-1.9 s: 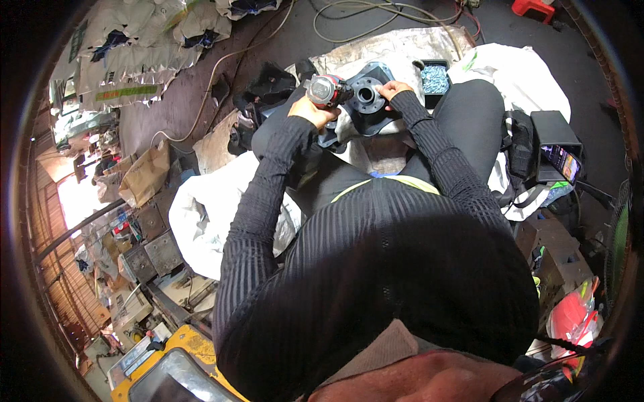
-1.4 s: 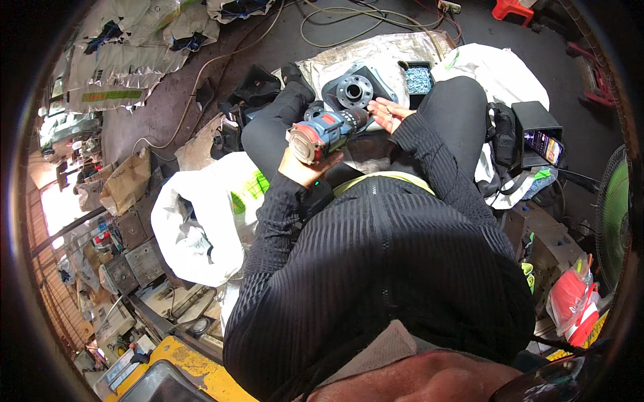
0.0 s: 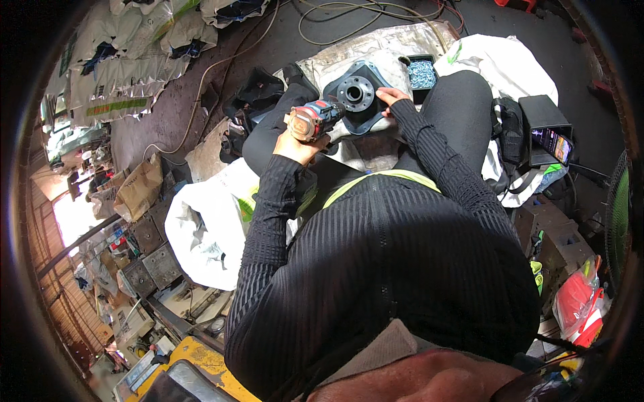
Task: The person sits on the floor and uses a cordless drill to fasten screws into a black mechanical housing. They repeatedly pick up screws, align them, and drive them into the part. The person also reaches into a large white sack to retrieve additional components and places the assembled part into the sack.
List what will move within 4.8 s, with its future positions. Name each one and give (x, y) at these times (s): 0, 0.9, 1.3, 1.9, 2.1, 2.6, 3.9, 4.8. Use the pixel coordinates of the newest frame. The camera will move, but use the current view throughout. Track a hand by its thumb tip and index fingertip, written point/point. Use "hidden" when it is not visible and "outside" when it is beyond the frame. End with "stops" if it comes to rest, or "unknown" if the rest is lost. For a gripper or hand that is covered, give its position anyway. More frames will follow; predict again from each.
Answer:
red and blue cordless drill: (315, 120) (328, 116) (325, 114) (342, 139) (341, 139) (345, 146) (326, 87) (282, 155)
left hand: (327, 141)/(313, 120) (326, 137)/(326, 121) (330, 135)/(331, 117) (347, 161)/(346, 139) (349, 163)/(345, 137) (350, 162)/(344, 132) (323, 104)/(333, 83) (292, 174)/(294, 163)
right hand: (378, 93)/(379, 92) (366, 96)/(371, 98) (365, 97)/(369, 98) (397, 110)/(390, 86) (392, 108)/(384, 84) (383, 101)/(378, 91) (366, 101)/(369, 95) (404, 66)/(409, 64)

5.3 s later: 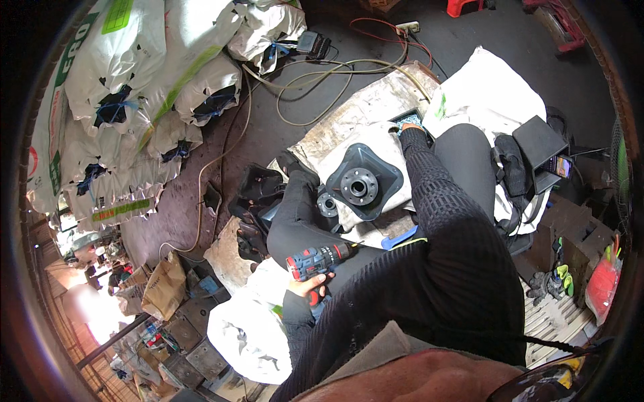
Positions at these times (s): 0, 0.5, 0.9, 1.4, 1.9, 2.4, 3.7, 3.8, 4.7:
red and blue cordless drill: (315, 261) (313, 258) (311, 266) (338, 259) (348, 261) (334, 216) (338, 193) (348, 196) (364, 271)
black housing with attached flange: (363, 182) (363, 182) (363, 182) (363, 182) (363, 182) (357, 176) (359, 173) (361, 167) (243, 214)
left hand: (323, 275)/(324, 265) (323, 275)/(324, 263) (331, 276)/(324, 267) (359, 274)/(353, 261) (355, 267)/(357, 254) (354, 237)/(336, 219) (353, 215)/(344, 198) (356, 222)/(344, 205) (276, 317)/(259, 317)
right hand: (405, 131)/(406, 129) (402, 126)/(404, 126) (398, 107)/(394, 105) (389, 185)/(383, 185) (385, 195)/(381, 194) (371, 187)/(374, 169) (365, 187)/(366, 175) (363, 183)/(364, 172) (253, 220)/(244, 213)

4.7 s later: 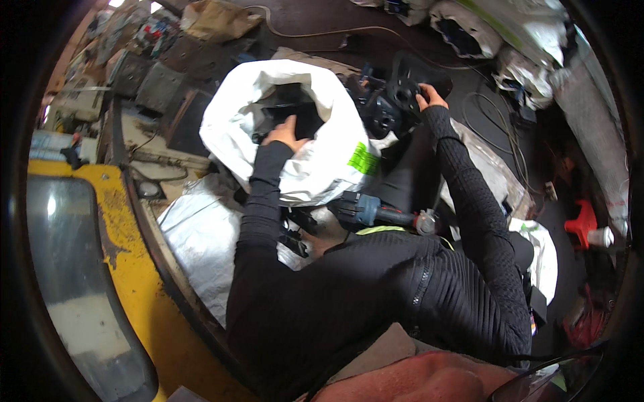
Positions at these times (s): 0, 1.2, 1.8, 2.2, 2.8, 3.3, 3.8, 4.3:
black square housing: (294, 116) (468, 112) (468, 176) (469, 184) (475, 193) (463, 188) stops
round black flange with holes: hidden hidden hidden hidden (516, 249) (470, 187) (478, 190) (478, 190)
left hand: (305, 138)/(292, 118) (475, 92)/(481, 79) (463, 213)/(476, 201) (458, 194)/(469, 185) (480, 188)/(483, 182) (463, 177)/(462, 169) (467, 144)/(473, 134) (440, 134)/(444, 129)
right hand: (421, 95)/(424, 85) (468, 335)/(466, 338) (444, 314)/(441, 313) (444, 319)/(439, 319) (511, 267)/(516, 265) (477, 209)/(483, 204) (497, 208)/(500, 208) (487, 206)/(492, 206)

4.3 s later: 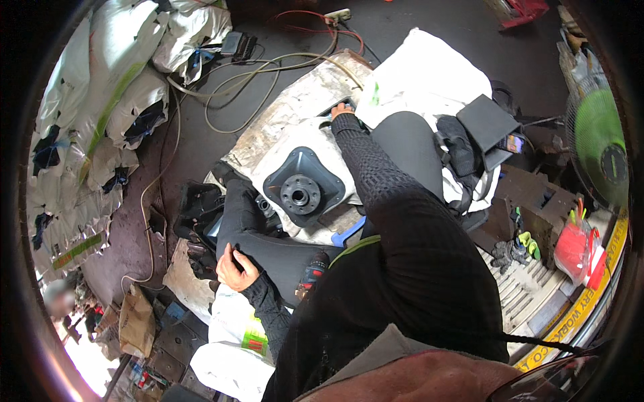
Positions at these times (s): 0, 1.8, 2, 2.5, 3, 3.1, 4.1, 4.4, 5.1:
round black flange with holes: (300, 195) (300, 195) (300, 195) (300, 195) (300, 195) (299, 194) (296, 191) (296, 183) (288, 190)
handful of silver screws: hidden hidden hidden hidden (325, 164) (320, 185) hidden hidden hidden
left hand: (234, 253)/(228, 247) (241, 243)/(238, 237) (238, 252)/(234, 246) (241, 242)/(236, 238) (287, 225)/(278, 212) (314, 219)/(302, 205) (274, 199)/(273, 197) (280, 186)/(278, 186) (272, 190)/(273, 187)
right hand: (334, 120)/(336, 110) (350, 107)/(346, 113) (331, 118)/(335, 118) (343, 105)/(333, 105) (318, 146)/(314, 152) (309, 167)/(306, 176) (331, 173)/(320, 172) (313, 174)/(315, 174) (300, 187)/(305, 181)

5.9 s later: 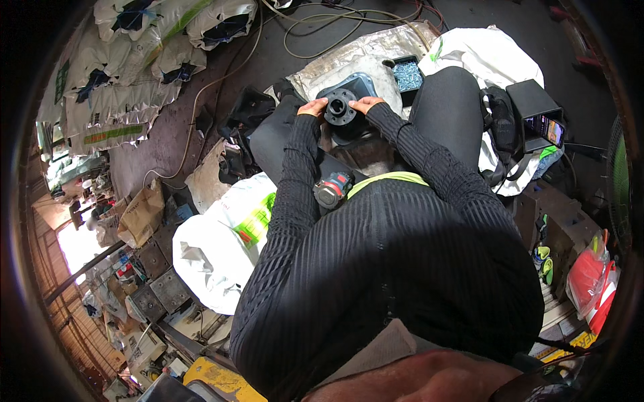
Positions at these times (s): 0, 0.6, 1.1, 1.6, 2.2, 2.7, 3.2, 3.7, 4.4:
red and blue cordless drill: (332, 189) (332, 189) (332, 189) (330, 193) (283, 110) (291, 101) (294, 100) (290, 104) (306, 98)
left hand: (323, 100)/(326, 100) (328, 99)/(329, 100) (330, 98)/(331, 98) (326, 220)/(319, 195) (300, 135)/(287, 118) (305, 123)/(298, 114) (309, 121)/(299, 114) (304, 125)/(296, 116) (309, 125)/(307, 106)

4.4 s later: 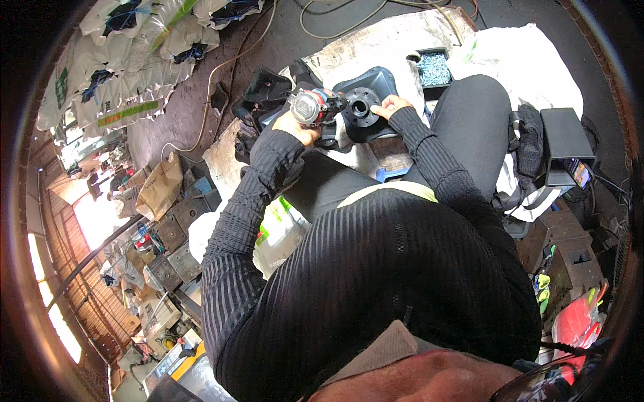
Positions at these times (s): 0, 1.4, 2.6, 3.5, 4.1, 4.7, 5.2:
red and blue cordless drill: (316, 107) (335, 157) (332, 166) (311, 136) (327, 122) (332, 114) (328, 116)
handful of silver screws: hidden (396, 132) (387, 153) hidden hidden hidden hidden
left hand: (321, 130)/(319, 107) (338, 189)/(329, 163) (331, 184)/(331, 174) (316, 167)/(305, 146) (325, 155)/(317, 132) (326, 147)/(324, 124) (327, 151)/(324, 129)
right hand: (372, 110)/(384, 110) (396, 113)/(382, 107) (381, 130)/(372, 134) (397, 113)/(390, 115) (381, 102)/(385, 104) stops

